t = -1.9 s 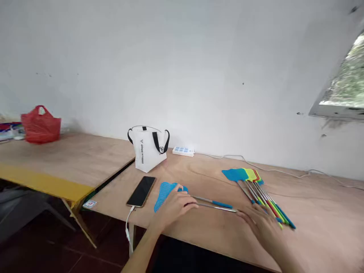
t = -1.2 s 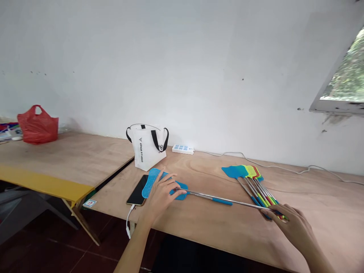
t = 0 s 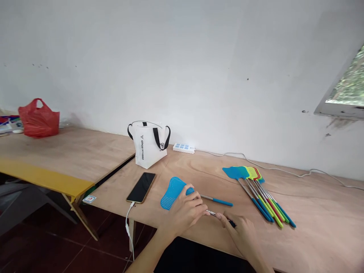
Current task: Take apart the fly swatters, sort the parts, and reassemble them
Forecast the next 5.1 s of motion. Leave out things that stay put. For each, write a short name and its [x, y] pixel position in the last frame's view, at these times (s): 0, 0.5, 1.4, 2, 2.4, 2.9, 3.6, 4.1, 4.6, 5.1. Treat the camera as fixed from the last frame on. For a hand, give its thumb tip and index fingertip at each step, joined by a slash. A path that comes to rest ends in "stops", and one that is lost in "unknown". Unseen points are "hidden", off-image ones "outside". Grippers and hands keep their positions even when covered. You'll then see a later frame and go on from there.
blue telescopic fly swatter: [196, 208] [199, 207] [211, 200] [195, 211] [193, 204] [195, 203] [195, 201] [195, 201] [196, 202] [198, 201]
left hand: [210, 210]/[203, 213] [204, 207]/[197, 208] [195, 196]/[191, 199] [211, 213]/[204, 219] [201, 206]/[195, 208] [195, 203]/[196, 202] [185, 196]/[188, 194] [183, 198]/[186, 191] [179, 198]/[181, 182] [180, 191]/[181, 183]
right hand: [219, 216]/[226, 230] [224, 218]/[228, 226] [255, 215]/[255, 216] [217, 218]/[218, 228] [221, 216]/[217, 215] [233, 217]/[228, 219] [232, 218]/[229, 220] [238, 223]/[231, 228] [224, 212]/[220, 205] [227, 212]/[225, 203]

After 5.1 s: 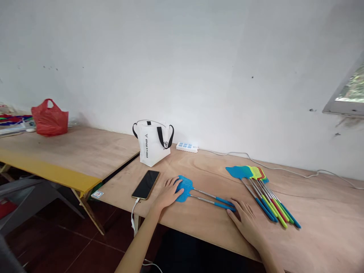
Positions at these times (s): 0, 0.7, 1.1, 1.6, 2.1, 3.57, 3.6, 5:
blue telescopic fly swatter: [200, 199] [200, 198] [199, 198] [199, 198] [199, 198] [213, 186] [217, 184] hidden
blue telescopic fly swatter: [202, 193] [203, 194] [202, 193] [202, 194] [201, 195] [215, 184] [219, 182] hidden
left hand: [183, 189]/[183, 181] [182, 189]/[181, 182] [181, 190]/[182, 180] [183, 189]/[177, 177] [182, 191]/[179, 179] [176, 174]/[174, 165] [176, 174]/[174, 165] [182, 190]/[183, 185]
right hand: [229, 210]/[227, 202] [232, 207]/[231, 202] [232, 207]/[232, 204] [231, 209]/[225, 197] [228, 210]/[225, 204] [237, 206]/[231, 199] [239, 205]/[234, 198] [261, 208]/[273, 202]

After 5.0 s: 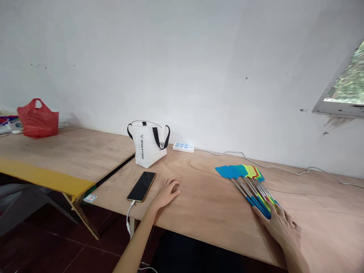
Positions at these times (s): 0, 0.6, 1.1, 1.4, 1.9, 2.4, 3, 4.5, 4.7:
bunch of blue fly swatters: [242, 187] [245, 187] [245, 187] [252, 186] [249, 186] [246, 183] [243, 183] [231, 168] [225, 171]
right hand: [257, 206]/[267, 200] [256, 205]/[267, 198] [242, 187]/[254, 182] [248, 186]/[256, 182] [245, 186]/[252, 181] [243, 182]/[252, 182] [242, 182]/[247, 181] [229, 166]/[227, 167] [223, 171]/[220, 171]

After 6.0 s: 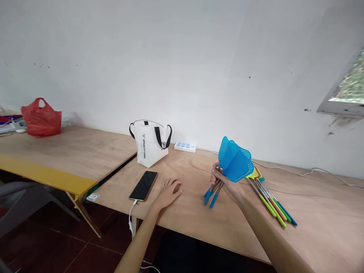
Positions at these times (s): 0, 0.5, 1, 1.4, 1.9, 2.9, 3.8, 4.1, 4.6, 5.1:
bunch of blue fly swatters: [222, 174] [224, 175] [228, 179] [224, 186] [218, 176] [213, 205] [211, 200] [211, 199] [211, 201] [212, 205]
left hand: [181, 190]/[182, 185] [181, 190]/[182, 185] [181, 190]/[182, 185] [182, 190]/[182, 185] [181, 191]/[182, 185] [204, 225]/[213, 183] [225, 245]/[223, 201] [225, 245]/[222, 201] [225, 250]/[221, 200] [227, 256]/[226, 210]
right hand: [213, 169]/[214, 169] [214, 170]/[217, 177] [211, 177]/[218, 185] [205, 182]/[214, 193] [209, 163]/[216, 176] [207, 194]/[206, 199] [214, 179]/[211, 177] [210, 180]/[209, 178] [213, 179]/[209, 179] [199, 182]/[200, 174]

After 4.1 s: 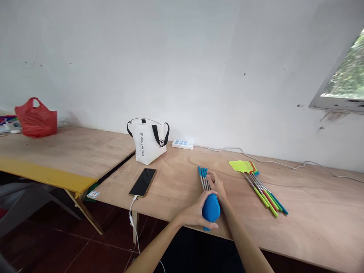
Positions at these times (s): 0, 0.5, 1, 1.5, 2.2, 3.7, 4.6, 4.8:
bunch of blue fly swatters: [208, 193] [208, 194] [209, 199] [209, 199] [207, 208] [203, 220] [209, 208] [209, 203]
left hand: [220, 234]/[218, 195] [220, 238]/[217, 193] [221, 243]/[221, 202] [225, 241]/[222, 205] [225, 265]/[221, 219] outside/[221, 246] [231, 272]/[228, 221] [227, 256]/[226, 212]
right hand: [207, 176]/[206, 174] [209, 175]/[206, 175] [196, 178]/[197, 170] [201, 179]/[200, 170] [200, 179]/[199, 170] [199, 178]/[198, 170] [194, 179]/[195, 172] [194, 179]/[195, 172]

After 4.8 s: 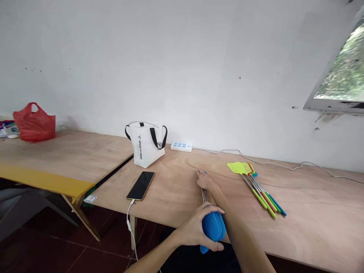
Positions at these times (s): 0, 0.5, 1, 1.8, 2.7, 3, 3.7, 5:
bunch of blue fly swatters: [207, 206] [206, 198] [200, 199] [203, 199] hidden hidden hidden hidden
stack of blue swatter heads: hidden hidden hidden hidden [183, 183] [177, 173] [179, 165] [179, 159]
bunch of blue-grip metal handles: hidden hidden hidden hidden [229, 184] [223, 185] [213, 188] [210, 194]
left hand: [225, 259]/[224, 215] [218, 239]/[216, 200] [209, 250]/[210, 208] [214, 268]/[217, 221] [183, 194]/[189, 179] [178, 181]/[184, 171] [179, 173]/[185, 162] [186, 167]/[185, 159]
right hand: [193, 181]/[194, 175] [192, 182]/[193, 175] [209, 172]/[208, 168] [198, 170]/[199, 177] [222, 177]/[225, 182] [218, 180]/[218, 187] [212, 188]/[213, 179] [203, 188]/[206, 180]

